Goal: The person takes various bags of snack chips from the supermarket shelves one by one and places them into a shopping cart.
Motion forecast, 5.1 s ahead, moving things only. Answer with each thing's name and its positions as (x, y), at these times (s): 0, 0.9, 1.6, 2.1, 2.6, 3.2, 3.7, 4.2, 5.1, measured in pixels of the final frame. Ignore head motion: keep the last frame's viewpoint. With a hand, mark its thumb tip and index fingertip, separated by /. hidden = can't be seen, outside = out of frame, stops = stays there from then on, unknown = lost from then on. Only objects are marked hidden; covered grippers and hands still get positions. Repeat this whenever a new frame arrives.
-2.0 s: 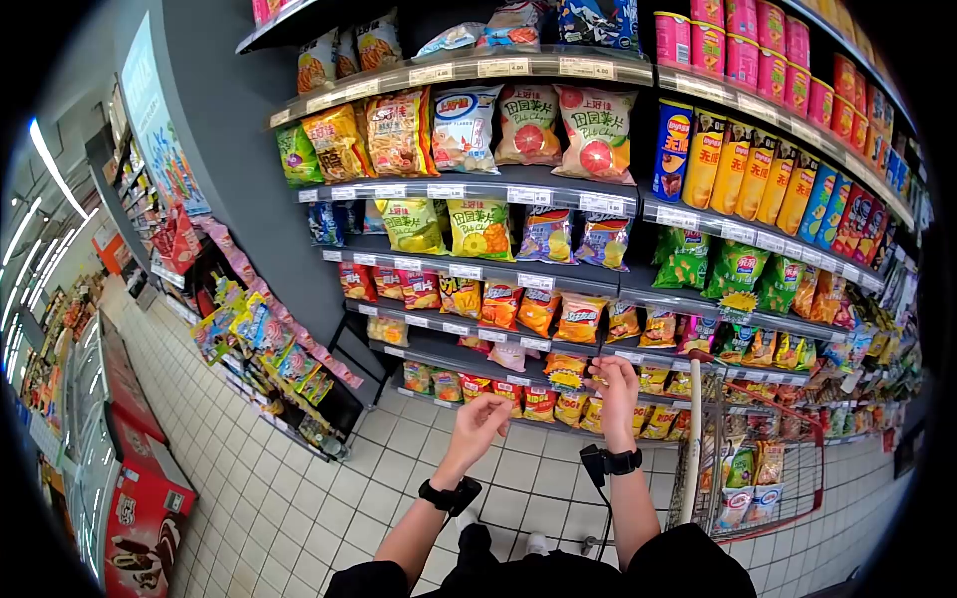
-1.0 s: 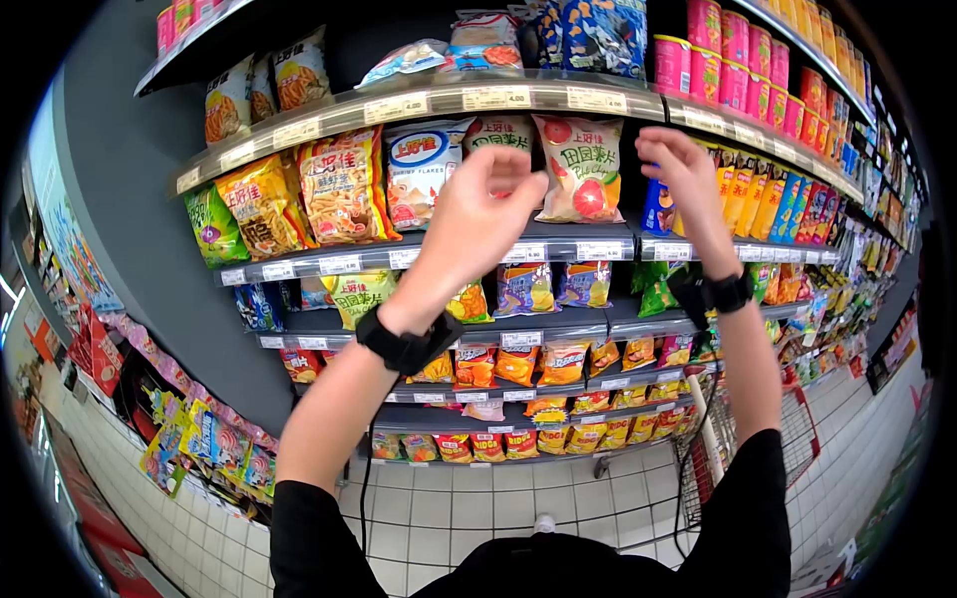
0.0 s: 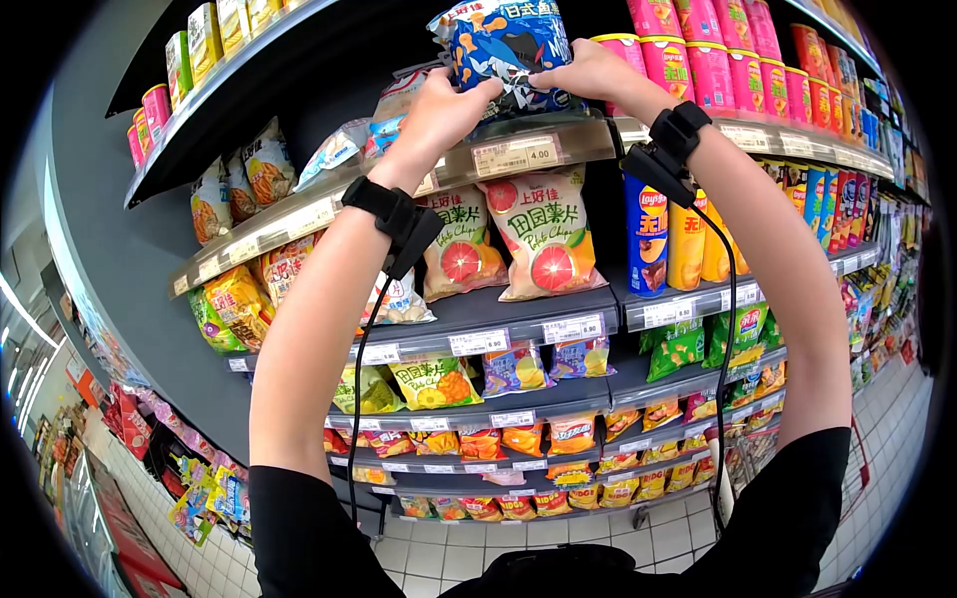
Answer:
blue Oishi fish snack bag: (505, 52) (462, 57) (436, 329) (559, 509) outside hidden hidden (867, 510) hidden
left hand: (499, 82)/(463, 73) (422, 96)/(375, 63) (382, 406)/(361, 352) (519, 547)/(516, 518) outside unknown
right hand: (527, 82)/(556, 64) (487, 75)/(540, 13) (446, 410)/(496, 346) (560, 561)/(594, 532) outside unknown

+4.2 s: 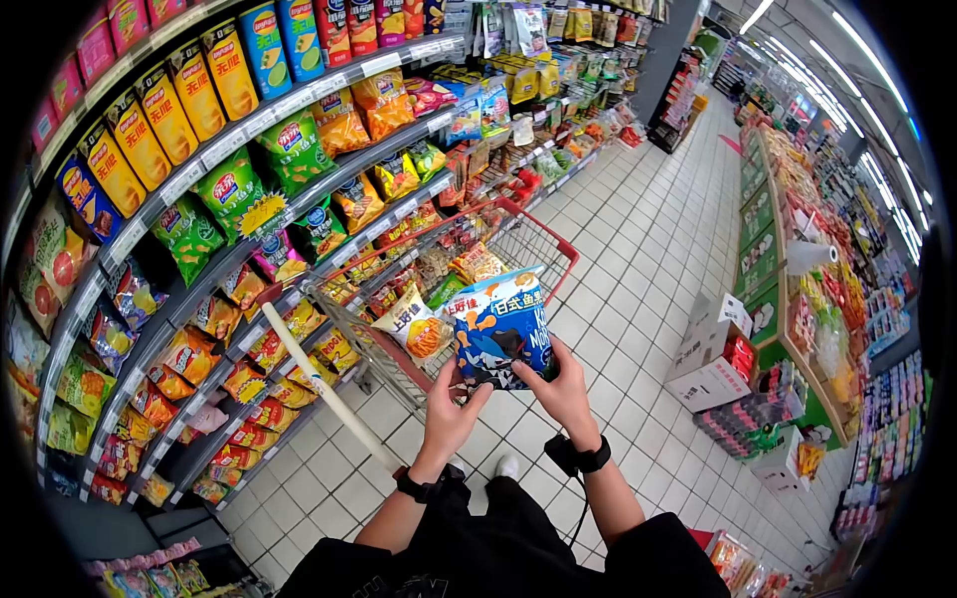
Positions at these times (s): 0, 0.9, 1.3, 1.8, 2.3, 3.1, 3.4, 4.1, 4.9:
blue Oishi fish snack bag: (499, 330) (582, 276) (584, 258) (491, 245) (482, 298) (492, 316) (493, 319) (503, 325) (503, 325)
left hand: (488, 385)/(466, 352) (586, 305)/(560, 288) (584, 279)/(558, 263) (485, 255)/(462, 253) (477, 300)/(470, 307) (484, 313)/(483, 328) (488, 313)/(487, 328) (488, 284)/(486, 296) (578, 370)/(567, 365)
right hand: (516, 363)/(534, 336) (608, 284)/(605, 260) (602, 257)/(600, 248) (499, 235)/(500, 234) (478, 274)/(486, 278) (486, 296)/(493, 304) (487, 301)/(494, 307) (503, 269)/(501, 274) (552, 287)/(539, 293)

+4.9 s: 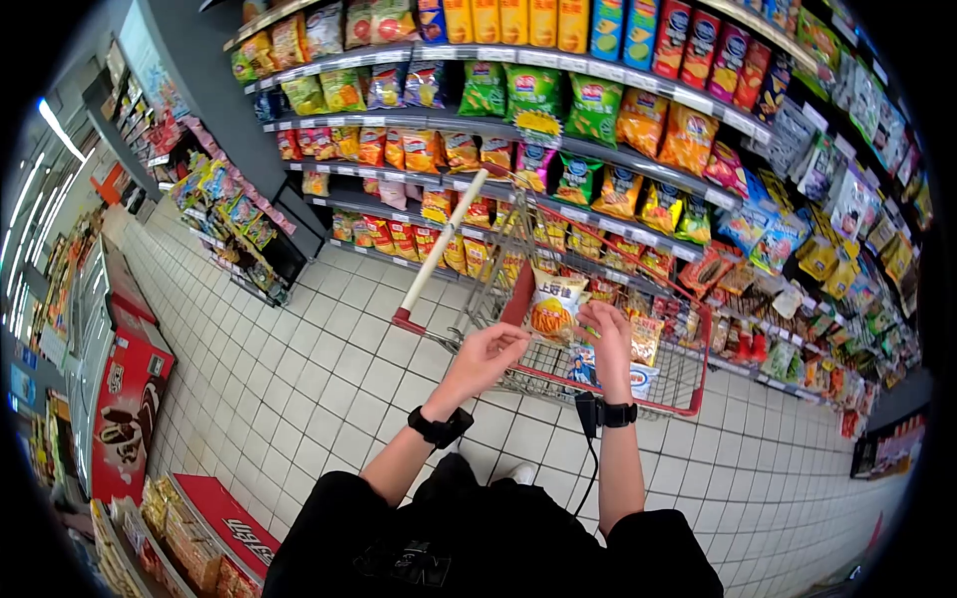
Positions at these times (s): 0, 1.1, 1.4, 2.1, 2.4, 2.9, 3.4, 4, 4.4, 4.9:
left hand: (525, 340)/(528, 335) (202, 328)/(209, 327) (199, 297)/(205, 297) (200, 216)/(205, 218) (195, 197)/(200, 199) (182, 172)/(186, 173) (201, 134)/(205, 134) (208, 79)/(209, 76) (217, 70)/(219, 67) (222, 66)/(227, 64)
right hand: (599, 303)/(589, 299) (234, 255)/(234, 256) (237, 226)/(237, 226) (245, 165)/(245, 167) (231, 150)/(233, 152) (207, 132)/(210, 134) (229, 104)/(233, 104) (216, 75)/(223, 69) (217, 69)/(228, 58) (227, 67)/(239, 53)

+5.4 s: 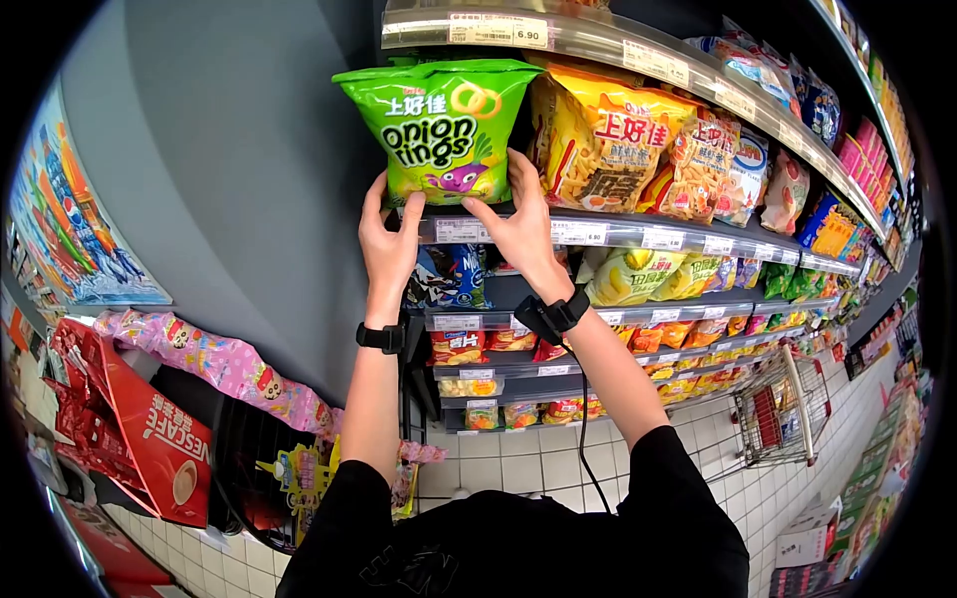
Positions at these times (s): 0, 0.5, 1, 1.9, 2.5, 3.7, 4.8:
green Oishi onion rings bag: (438, 132) (430, 156) (650, 263) (813, 526) (841, 499) (867, 431) (816, 385)
left hand: (420, 189)/(394, 167) (406, 225)/(366, 193) (633, 355)/(597, 261) (807, 528)/(810, 506) (836, 495)/(833, 484) (866, 431)/(863, 420) (816, 383)/(807, 387)
right hand: (469, 198)/(509, 148) (463, 231)/(514, 169) (678, 357)/(730, 305) (809, 544)/(813, 537) (837, 509)/(836, 509) (869, 439)/(868, 436) (823, 377)/(815, 383)

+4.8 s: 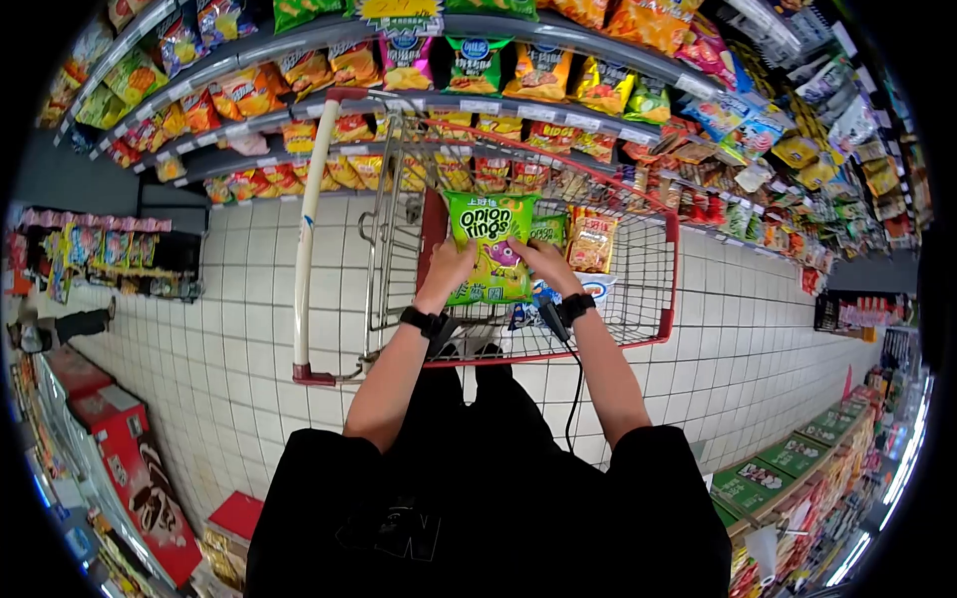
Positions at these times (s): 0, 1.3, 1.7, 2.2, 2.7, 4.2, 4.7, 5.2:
green Oishi onion rings bag: (489, 247) (476, 280) (475, 281) (479, 301) (479, 301) hidden hidden hidden
left hand: (473, 238)/(461, 237) (468, 283)/(456, 279) (476, 277)/(470, 282) (495, 251)/(487, 251) (456, 393)/(475, 379) (146, 473)/(144, 468) (87, 390)/(87, 381) (52, 311)/(55, 305)
right hand: (509, 236)/(517, 246) (480, 278)/(491, 266) (484, 293)/(490, 285) (520, 241)/(518, 242) (594, 348)/(587, 330) (117, 426)/(117, 424) (81, 305)/(81, 302) (57, 236)/(58, 232)

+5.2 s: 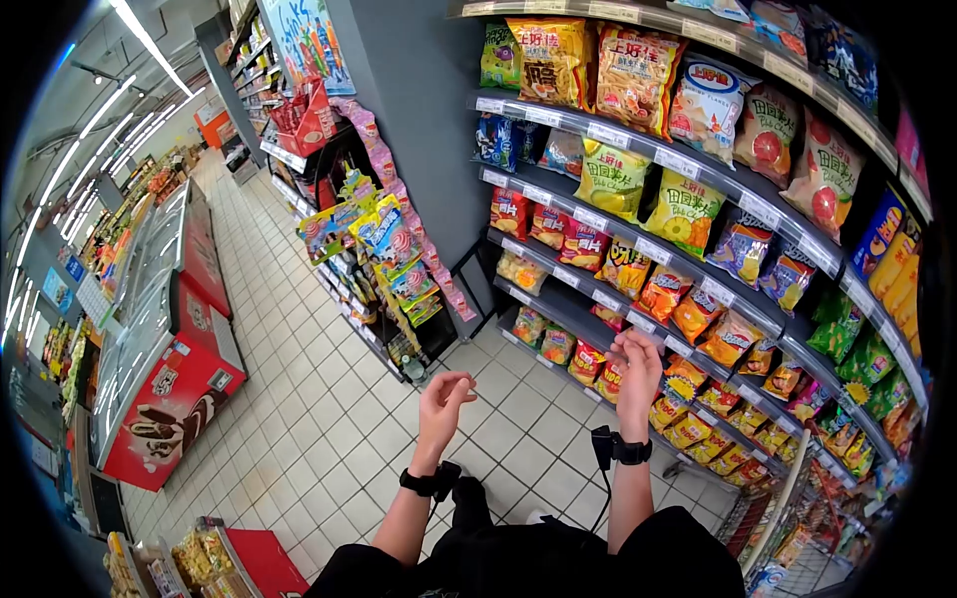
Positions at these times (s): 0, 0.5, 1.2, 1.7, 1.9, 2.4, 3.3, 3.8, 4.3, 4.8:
yellow Oishi prawn crackers bag: (552, 63) (552, 63) (552, 63) (552, 63) (554, 59) (554, 64) (556, 111) (619, 246) (628, 555) outside
left hand: (462, 375)/(467, 369) (391, 222)/(403, 224) (464, 132)/(468, 126) (518, 60)/(505, 50) (524, 57)/(514, 47) (516, 60)/(510, 49) (496, 90)/(497, 72) (538, 196)/(576, 176) (596, 537)/(626, 533) outside
right hand: (631, 334)/(627, 329) (535, 206)/(537, 204) (553, 120)/(564, 115) (537, 65)/(560, 47) (537, 62)/(567, 47) (534, 64)/(556, 50) (507, 109)/(552, 88) (558, 241)/(626, 246) (560, 595)/outside outside

